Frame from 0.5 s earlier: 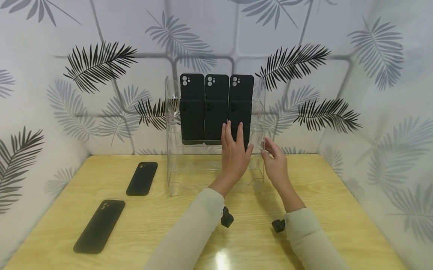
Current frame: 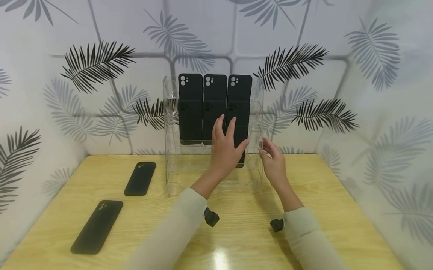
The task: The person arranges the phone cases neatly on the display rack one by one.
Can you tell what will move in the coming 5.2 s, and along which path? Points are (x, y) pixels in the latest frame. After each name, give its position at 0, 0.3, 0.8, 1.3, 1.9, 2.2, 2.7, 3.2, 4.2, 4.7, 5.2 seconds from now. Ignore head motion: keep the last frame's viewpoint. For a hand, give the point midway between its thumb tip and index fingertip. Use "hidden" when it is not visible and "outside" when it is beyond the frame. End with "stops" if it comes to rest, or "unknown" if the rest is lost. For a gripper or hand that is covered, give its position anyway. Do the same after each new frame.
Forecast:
black phone case: (97, 227) (97, 227) (97, 227) (97, 227) (97, 227) (97, 227) (100, 227) (103, 224) (141, 195) (164, 180) (183, 161)
left hand: (241, 130) (230, 138) (199, 163) (154, 175) (124, 194) (129, 198) (129, 200) (132, 196) (159, 171) (179, 158) (194, 141)

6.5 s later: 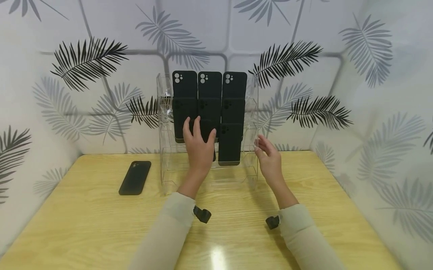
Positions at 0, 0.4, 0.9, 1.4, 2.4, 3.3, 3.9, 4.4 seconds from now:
left hand: (210, 124) (212, 127) (216, 128) (215, 127) (216, 149) (158, 153) (156, 156) (155, 163)

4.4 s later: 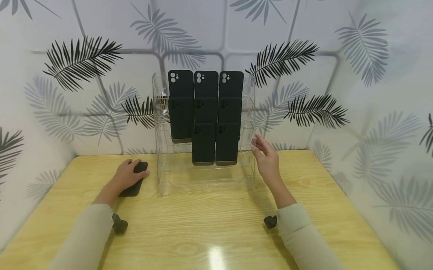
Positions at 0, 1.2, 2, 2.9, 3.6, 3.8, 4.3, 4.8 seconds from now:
black phone case: (133, 178) (133, 173) (138, 159) (169, 142) (178, 136) (177, 137) (177, 140) (177, 144)
left hand: (152, 163) (149, 155) (152, 139) (179, 125) (188, 120) (187, 121) (188, 125) (188, 128)

